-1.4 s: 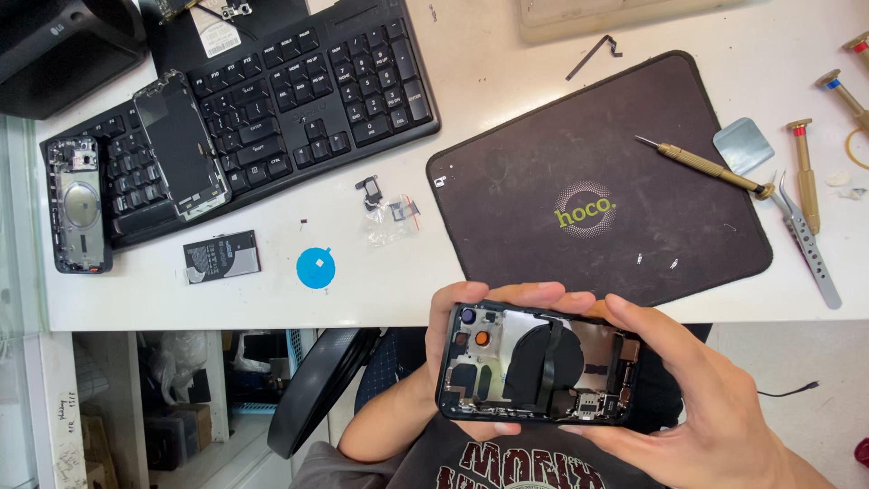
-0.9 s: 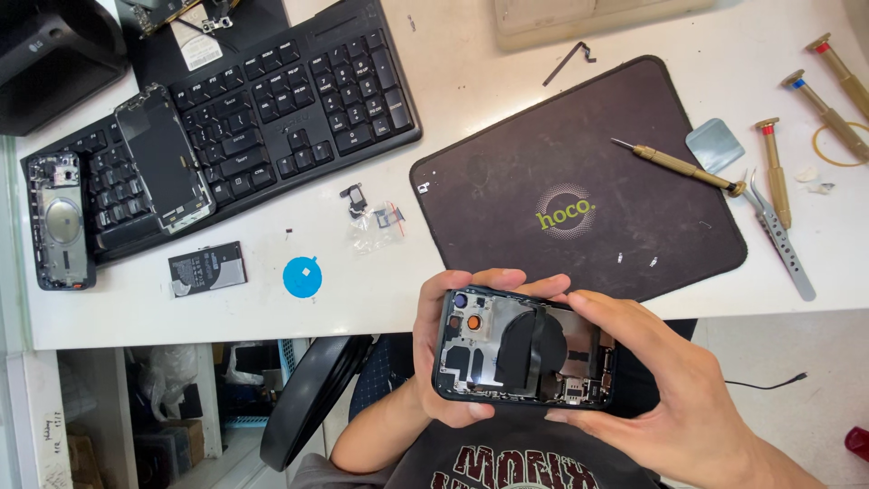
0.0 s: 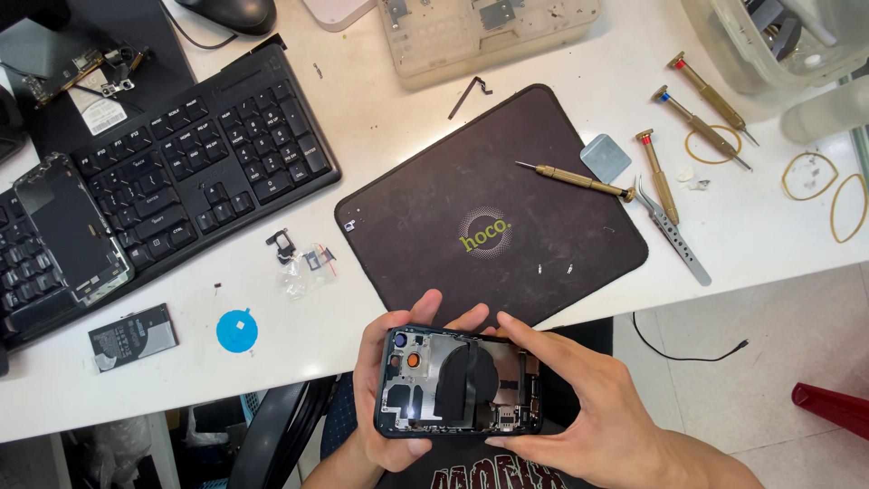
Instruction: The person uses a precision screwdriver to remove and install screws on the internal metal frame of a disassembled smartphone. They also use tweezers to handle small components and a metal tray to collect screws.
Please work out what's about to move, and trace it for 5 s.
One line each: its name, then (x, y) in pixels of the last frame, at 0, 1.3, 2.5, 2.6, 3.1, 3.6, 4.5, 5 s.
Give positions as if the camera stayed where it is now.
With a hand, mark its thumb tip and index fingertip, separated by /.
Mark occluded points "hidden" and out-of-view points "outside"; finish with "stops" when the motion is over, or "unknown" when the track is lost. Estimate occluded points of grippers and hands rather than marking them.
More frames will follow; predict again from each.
open smartphone frame: (459, 382) (472, 368) (443, 291) (442, 288) (447, 289) stops
brass precision screwdriver: (577, 179) (577, 179) (572, 210) (579, 229) (488, 287) (480, 287) (480, 291) (482, 279)
left hand: (425, 429)/(412, 307) (420, 393)/(368, 270) (389, 315)/(400, 285) (390, 297)/(390, 281) (395, 313)/(407, 279) (393, 318)/(406, 281) (385, 321)/(401, 281) (366, 349)/(403, 286)
right hand: (494, 444)/(506, 314) (494, 430)/(545, 305) (566, 219)/(566, 198) (565, 236)/(565, 209) (496, 319)/(468, 285) (477, 319)/(457, 291) (479, 326)/(461, 292) (475, 314)/(461, 281)

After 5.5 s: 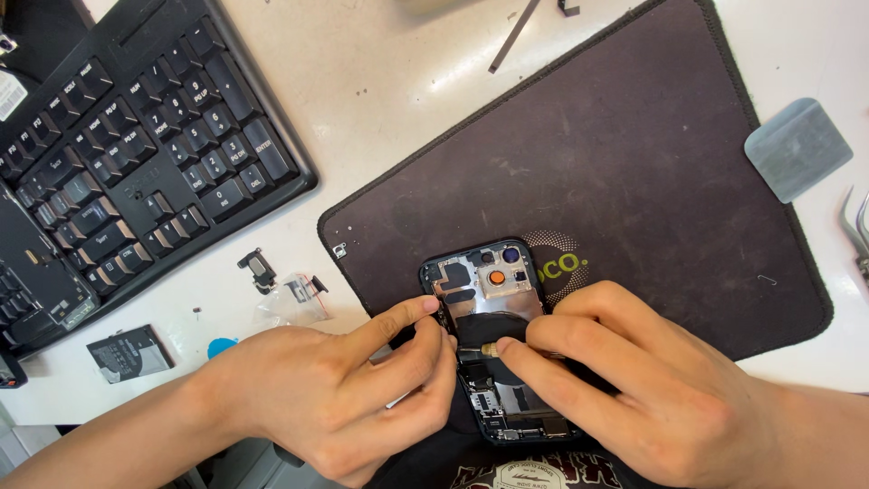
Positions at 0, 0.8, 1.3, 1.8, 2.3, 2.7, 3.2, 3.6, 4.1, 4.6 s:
open smartphone frame: (500, 342) (502, 344) (504, 343) (504, 343) (493, 347) (485, 359) (525, 361) outside (537, 478) (537, 479)
brass precision screwdriver: (550, 350) (556, 354) (559, 356) (559, 355) (603, 352) (697, 215) (766, 314) stops
left hand: (377, 433)/(429, 345) (391, 445)/(435, 349) (382, 438)/(433, 344) (394, 407)/(431, 341) (390, 401)/(431, 354) (385, 424)/(376, 404) (435, 423)/(382, 377) outside/(451, 390) outside/(455, 393) outside/(456, 403)
right hand: (549, 404)/(515, 345) (542, 393)/(518, 350) (561, 383)/(525, 348) (534, 389)/(526, 342) (633, 377)/(593, 349) (726, 238)/(713, 228) (525, 424)/(580, 355) outside/(599, 410) outside/(611, 408) outside/(623, 429)

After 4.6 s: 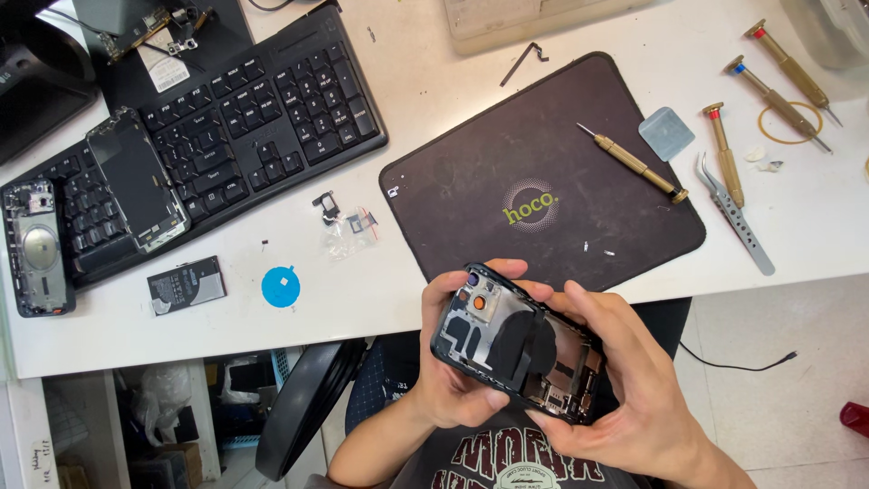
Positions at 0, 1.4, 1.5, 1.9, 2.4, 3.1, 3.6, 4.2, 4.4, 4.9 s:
open smartphone frame: (517, 344) (518, 368) (519, 367) (522, 363) (535, 358) (528, 352) (529, 352) (529, 348) (540, 304) (478, 278)
left hand: (506, 389)/(468, 267) (481, 409)/(465, 318) (481, 409)/(465, 320) (482, 403)/(468, 325) (504, 422)/(480, 295) (491, 377)/(473, 296) (496, 382)/(478, 300) (483, 380)/(478, 293) (514, 360)/(447, 258) (454, 316)/(438, 237)
right hand: (535, 414)/(574, 281) (530, 433)/(570, 313) (529, 434)/(565, 315) (534, 428)/(566, 302) (549, 430)/(566, 287) (537, 418)/(556, 285) (534, 418)/(575, 287) (526, 410)/(585, 288) (511, 361)/(616, 280) (619, 207)/(652, 154)

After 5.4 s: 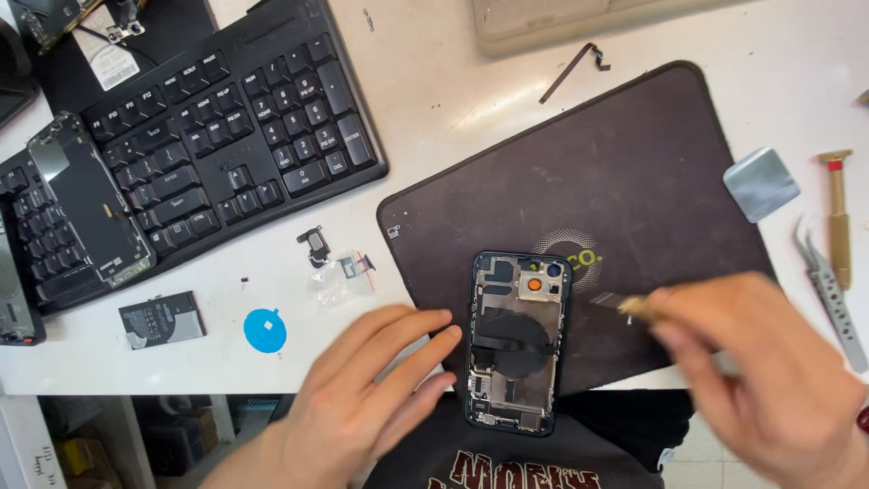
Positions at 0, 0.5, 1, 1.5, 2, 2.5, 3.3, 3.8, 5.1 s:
brass precision screwdriver: (672, 316) (554, 343) stops
left hand: (442, 387)/(447, 331) (450, 330)/(457, 307) (440, 341)/(461, 307) (446, 340)/(455, 310) (444, 338)/(459, 311) (441, 343)/(472, 308) (455, 341)/(461, 322) stops
right hand: (652, 315)/(664, 288) (546, 363)/(549, 329) (548, 364)/(548, 329) (542, 363)/(545, 329) (533, 360)/(543, 332) (529, 362)/(540, 339) (526, 358)/(537, 330) (531, 360)/(539, 320) (529, 361)/(534, 318)

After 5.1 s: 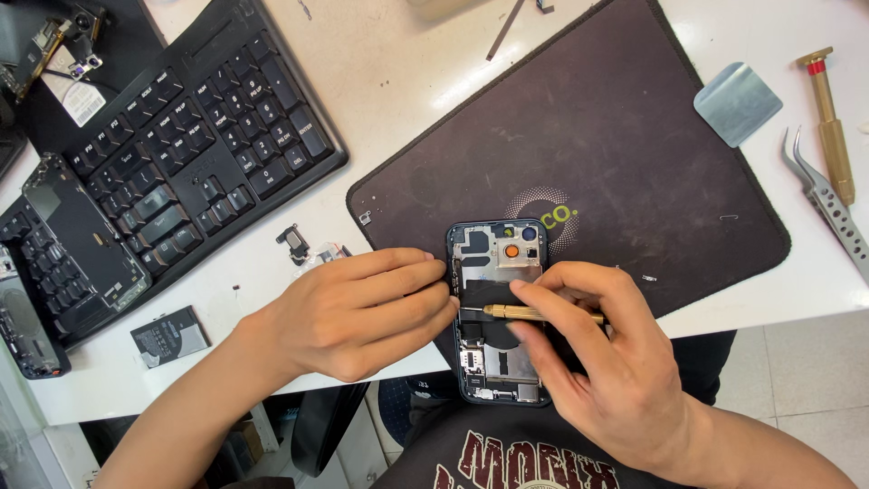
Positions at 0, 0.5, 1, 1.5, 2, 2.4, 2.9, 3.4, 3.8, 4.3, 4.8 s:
open smartphone frame: (500, 312) (497, 315) (479, 329) (467, 332) (461, 324) (465, 323) (470, 320) (483, 318) (495, 310) (503, 313) (506, 311)
brass precision screwdriver: (540, 314) (554, 320) (676, 222) (676, 214) (676, 214) (676, 214) (676, 214) (704, 205) (640, 361) (547, 350) (536, 344)
left hand: (440, 313)/(447, 295) (494, 407)/(424, 298) (482, 397)/(412, 295) (445, 380)/(408, 298) (451, 376)/(388, 284) (454, 377)/(398, 286) (455, 383)/(437, 282) (513, 390)/(474, 272) (519, 373)/(478, 286) (520, 381)/(478, 279) (517, 378)/(479, 279)
right hand: (520, 329)/(518, 285) (547, 318)/(570, 295) (663, 217)/(679, 206) (517, 383)/(461, 278) (507, 364)/(470, 273) (512, 364)/(475, 270) (608, 246)/(624, 183) (696, 212)/(711, 180) (620, 373)/(634, 373) (548, 382)/(549, 407) (529, 368)/(524, 389)

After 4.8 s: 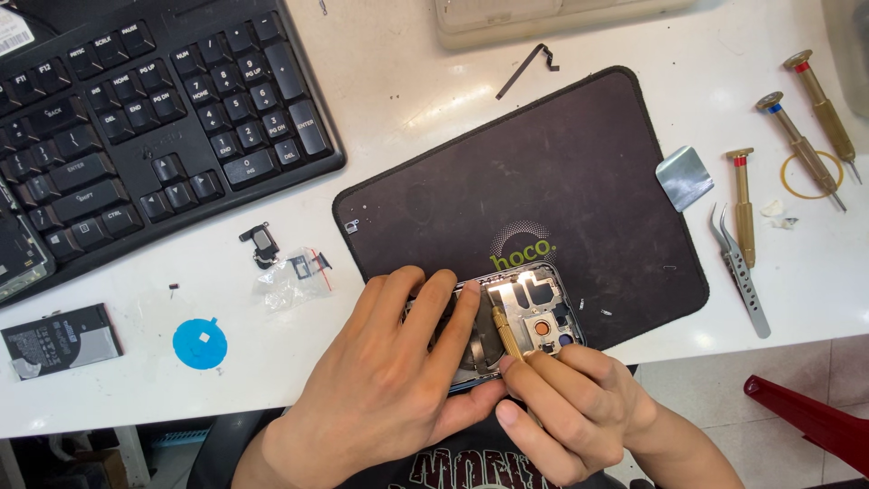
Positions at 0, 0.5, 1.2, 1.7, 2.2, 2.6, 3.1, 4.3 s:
open smartphone frame: (494, 327) (491, 329) (491, 333) (490, 334) (486, 335) (485, 336) (483, 333) (482, 350)
brass precision screwdriver: (516, 359) (516, 359) (512, 361) (513, 366) (511, 367) (512, 368) (569, 418) (743, 279)
left hand: (501, 393)/(465, 297) (504, 400)/(462, 296) (491, 403)/(465, 291) (490, 414)/(461, 292) (488, 409)/(460, 296) (485, 403)/(461, 299) (482, 396)/(475, 286) (477, 395)/(480, 301)
right hand: (502, 384)/(510, 402) (497, 389)/(498, 399) (484, 399)/(477, 369) (489, 384)/(477, 364) (486, 387)/(481, 361) (488, 385)/(486, 360) (547, 446)/(540, 443) (790, 278)/(791, 244)

